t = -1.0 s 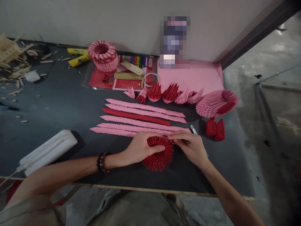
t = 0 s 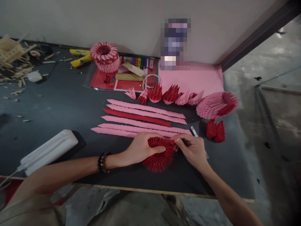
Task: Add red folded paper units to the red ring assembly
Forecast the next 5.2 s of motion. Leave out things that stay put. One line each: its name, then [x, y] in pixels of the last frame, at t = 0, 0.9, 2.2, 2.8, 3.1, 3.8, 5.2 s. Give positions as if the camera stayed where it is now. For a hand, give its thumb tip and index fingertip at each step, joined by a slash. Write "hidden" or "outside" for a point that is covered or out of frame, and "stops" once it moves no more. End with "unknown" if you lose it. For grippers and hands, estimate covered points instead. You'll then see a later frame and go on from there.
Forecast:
red paper ring assembly: [158, 154] [157, 154] [158, 154] [157, 155] [158, 155] [162, 154] [151, 144]
left hand: [168, 148]/[170, 142] [169, 149]/[171, 143] [170, 149]/[170, 141] [166, 148]/[169, 141] [164, 147]/[168, 138] [164, 145]/[167, 139] [156, 136]/[160, 124]
right hand: [174, 138]/[171, 140] [175, 138]/[172, 141] [173, 138]/[170, 141] [171, 143]/[169, 142] [169, 144]/[169, 143] [179, 139]/[176, 139] [165, 125]/[159, 125]

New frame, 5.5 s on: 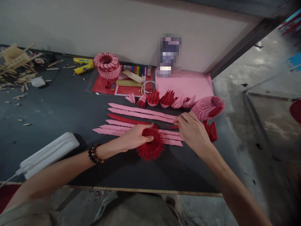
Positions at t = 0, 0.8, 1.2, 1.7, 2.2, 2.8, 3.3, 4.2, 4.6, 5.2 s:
red paper ring assembly: [150, 144] [160, 157] [159, 152] [158, 151] [159, 152] [157, 151] [157, 152] [156, 154] stops
stack of red folded paper units: [174, 127] [174, 130] [171, 134] [171, 134] [180, 130] [179, 132] [175, 133] [174, 140] [174, 141] [194, 132]
left hand: [156, 137]/[157, 125] [165, 149]/[168, 144] [163, 143]/[164, 140] [163, 143]/[163, 141] [163, 143]/[165, 139] [165, 145]/[166, 140] [166, 144]/[166, 140] [165, 145]/[167, 142] [167, 147]/[169, 142] [167, 149]/[166, 145]
right hand: [177, 124]/[172, 125] [180, 130]/[174, 128] [176, 136]/[166, 131] [175, 133]/[167, 133] [179, 131]/[178, 130] [177, 133]/[176, 130] [171, 134]/[170, 135] [166, 143]/[166, 140] [166, 144]/[166, 143] [189, 133]/[188, 133]

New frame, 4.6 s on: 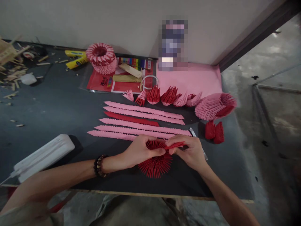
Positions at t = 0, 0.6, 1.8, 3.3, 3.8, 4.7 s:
stack of red folded paper units: [175, 145] [200, 136] [182, 145] [181, 137] [178, 138] [175, 139]
left hand: [168, 152]/[170, 145] [167, 154]/[167, 149] [166, 153]/[168, 145] [163, 148]/[166, 138] [162, 145]/[165, 140] [162, 145]/[164, 140]
right hand: [167, 148]/[167, 147] [194, 138]/[192, 136] [167, 146]/[184, 152] [181, 138]/[176, 134] [177, 138]/[175, 137] [173, 139]/[171, 139]

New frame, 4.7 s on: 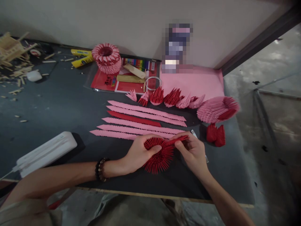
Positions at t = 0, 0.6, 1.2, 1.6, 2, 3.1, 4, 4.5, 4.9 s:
stack of red folded paper units: [178, 140] [175, 143] [202, 138] [182, 147] [190, 141] [183, 150] [179, 138] [176, 142] [176, 144]
right hand: [175, 140]/[174, 139] [170, 145]/[169, 141] [193, 138]/[193, 135] [169, 148]/[186, 154] [186, 139]/[195, 139] [168, 147]/[170, 148] [183, 137]/[182, 127] [178, 139]/[172, 135] [180, 141]/[174, 138]

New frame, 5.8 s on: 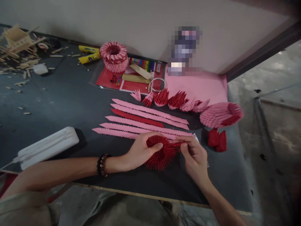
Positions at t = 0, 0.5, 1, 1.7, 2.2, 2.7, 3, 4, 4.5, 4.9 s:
red paper ring assembly: [160, 153] [160, 153] [160, 153] [160, 157] [159, 157] [160, 158] [158, 158] [159, 158] [163, 160] [163, 155]
stack of red folded paper units: [178, 145] [176, 146] [177, 148] [180, 149] [188, 140] [186, 152] [185, 156] [192, 145] [186, 147] [180, 145]
left hand: [167, 143]/[168, 139] [165, 144]/[168, 140] [164, 146]/[168, 142] [166, 148]/[175, 142] [165, 147]/[170, 141] [166, 149]/[173, 142] [169, 154]/[171, 148] [170, 152]/[172, 146] [167, 144]/[172, 143] [168, 142]/[169, 135]
right hand: [181, 143]/[176, 140] [176, 146]/[175, 139] [171, 147]/[172, 146] [172, 147]/[172, 145] [193, 139]/[189, 138] [172, 146]/[172, 149] [170, 148]/[170, 150] [197, 138]/[191, 143] [184, 140]/[179, 142] [178, 144]/[170, 141]

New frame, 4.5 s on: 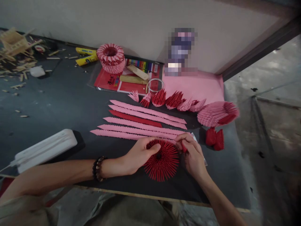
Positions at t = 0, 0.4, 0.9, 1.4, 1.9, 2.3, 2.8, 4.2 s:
red paper ring assembly: [161, 160] [161, 155] [160, 153] [159, 155] [160, 156] [159, 157] [159, 157] [158, 160]
stack of red folded paper units: [183, 146] [178, 145] [186, 152] [183, 152] [182, 140] [180, 144] [179, 146] [185, 155]
left hand: [165, 144]/[170, 143] [165, 142]/[167, 135] [161, 145]/[164, 138] [160, 148]/[166, 140] [165, 150]/[167, 142] [167, 148]/[168, 143] [168, 149]/[169, 144] [164, 153]/[170, 146]
right hand: [182, 139]/[177, 142] [175, 144]/[168, 141] [174, 148]/[172, 143] [171, 147]/[171, 149] [184, 137]/[176, 134] [175, 143]/[171, 141] [173, 145]/[168, 143] [169, 149]/[169, 149]

